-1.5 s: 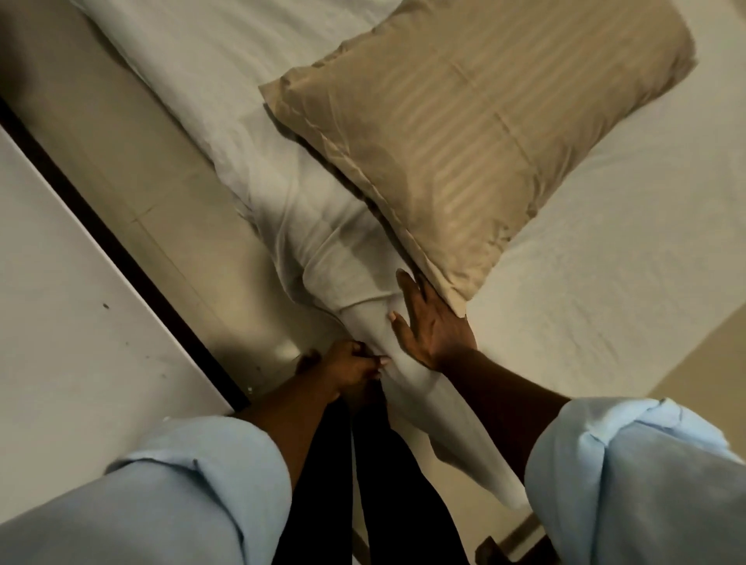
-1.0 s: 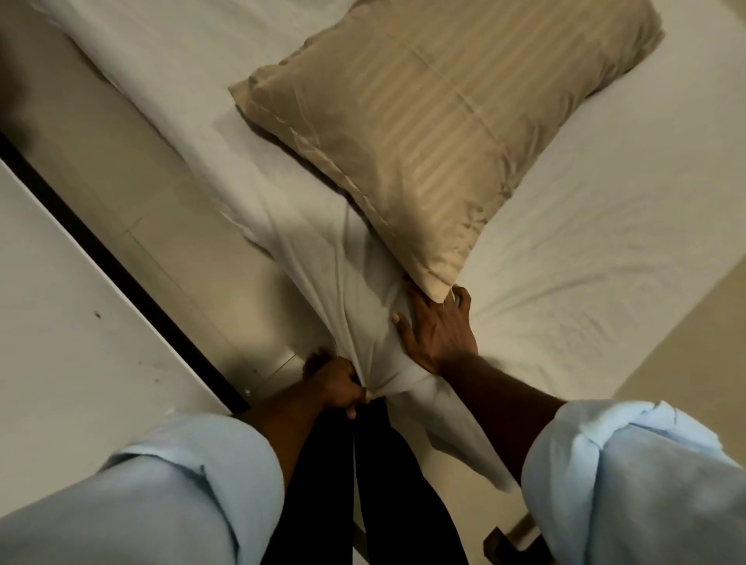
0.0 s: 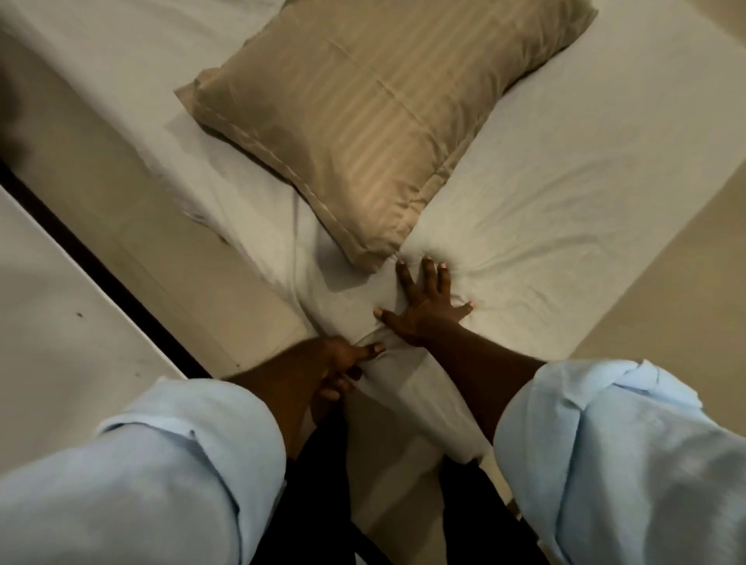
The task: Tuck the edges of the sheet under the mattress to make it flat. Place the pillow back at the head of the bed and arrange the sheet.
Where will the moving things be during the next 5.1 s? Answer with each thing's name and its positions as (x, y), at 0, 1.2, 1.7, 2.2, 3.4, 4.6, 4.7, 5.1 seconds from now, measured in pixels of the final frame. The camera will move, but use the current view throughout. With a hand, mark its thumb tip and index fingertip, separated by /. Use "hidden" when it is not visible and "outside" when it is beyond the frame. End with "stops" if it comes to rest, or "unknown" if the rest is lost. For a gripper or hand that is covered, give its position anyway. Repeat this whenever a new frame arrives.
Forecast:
white bed sheet: (490, 204) (509, 214) outside stops
left hand: (386, 344)/(362, 365) (432, 435)/(401, 430) (602, 329)/(530, 279) outside/(688, 25) outside outside outside outside
right hand: (376, 310)/(404, 260) (487, 391)/(488, 341) (701, 336)/(698, 260) outside outside outside outside outside

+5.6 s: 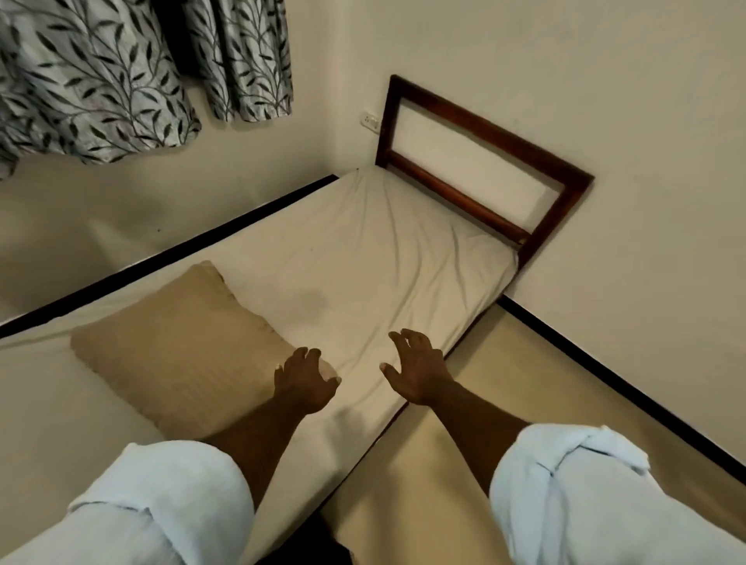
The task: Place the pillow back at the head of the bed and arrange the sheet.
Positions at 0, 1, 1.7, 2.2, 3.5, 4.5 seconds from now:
tan striped pillow: (192, 352) (206, 358) (223, 353) (330, 280) (445, 202) (477, 256)
white bed sheet: (286, 309) (286, 309) (286, 309) (286, 309) (286, 309) (331, 291)
left hand: (339, 379)/(318, 355) (230, 379)/(193, 414) (231, 369)/(197, 410) (334, 284)/(311, 312) (454, 269)/(439, 271) (455, 326)/(453, 329)
right hand: (384, 364)/(395, 332) (267, 348)/(280, 341) (256, 340)/(268, 332) (358, 274)/(362, 269) (460, 263)/(453, 257) (471, 310)/(464, 309)

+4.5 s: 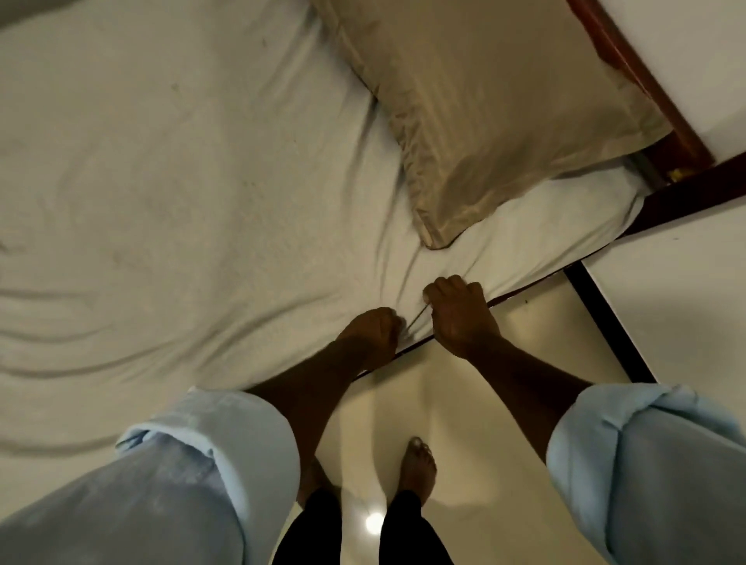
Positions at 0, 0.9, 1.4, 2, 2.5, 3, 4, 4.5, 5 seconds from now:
white bed sheet: (198, 186) (214, 199) (243, 248) (266, 266) (281, 271) (293, 265) (313, 259) (310, 263) (305, 269)
left hand: (393, 334)/(393, 333) (414, 351)/(408, 333) (373, 366)/(376, 363) (368, 364)/(376, 361) (402, 347)/(405, 343) (406, 344)/(403, 342) (460, 334)/(465, 335) (433, 357)/(425, 333) (443, 358)/(428, 328)
right hand: (441, 312)/(430, 301) (459, 330)/(446, 324) (424, 337)/(422, 331) (457, 353)/(457, 358) (417, 337)/(439, 319) (448, 323)/(449, 319) (481, 296)/(484, 298) (441, 337)/(448, 320) (435, 329)/(446, 312)

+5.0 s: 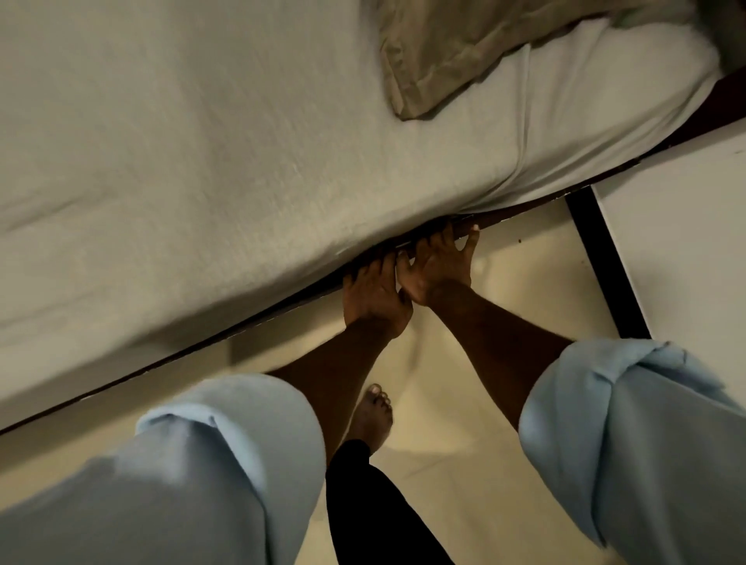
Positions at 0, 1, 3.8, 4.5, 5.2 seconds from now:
white bed sheet: (221, 146) (36, 240) outside outside outside
left hand: (408, 290)/(394, 251) (152, 393)/(143, 371) outside outside outside
right hand: (401, 251)/(420, 233) (192, 366)/(223, 333) outside outside outside

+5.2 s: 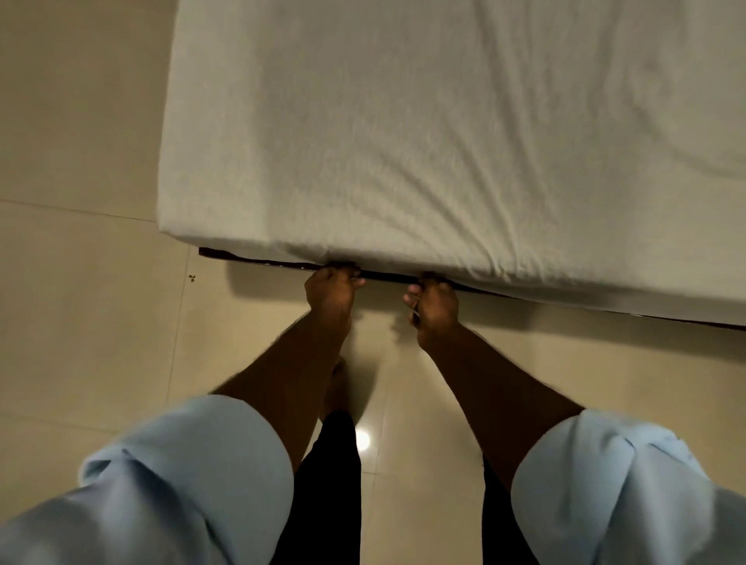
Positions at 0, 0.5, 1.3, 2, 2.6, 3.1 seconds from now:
white bed sheet: (478, 134) (461, 135) (447, 131) (471, 148) (518, 143) (561, 137)
left hand: (358, 275)/(358, 273) (326, 259)/(337, 261) (325, 264)/(318, 263) (395, 304)/(381, 281) (432, 298)/(405, 289) (499, 338)/(487, 292)
right hand: (425, 280)/(424, 278) (408, 281)/(414, 285) (387, 292)/(401, 285) (401, 308)/(416, 274) (464, 317)/(479, 293) (515, 341)/(535, 296)

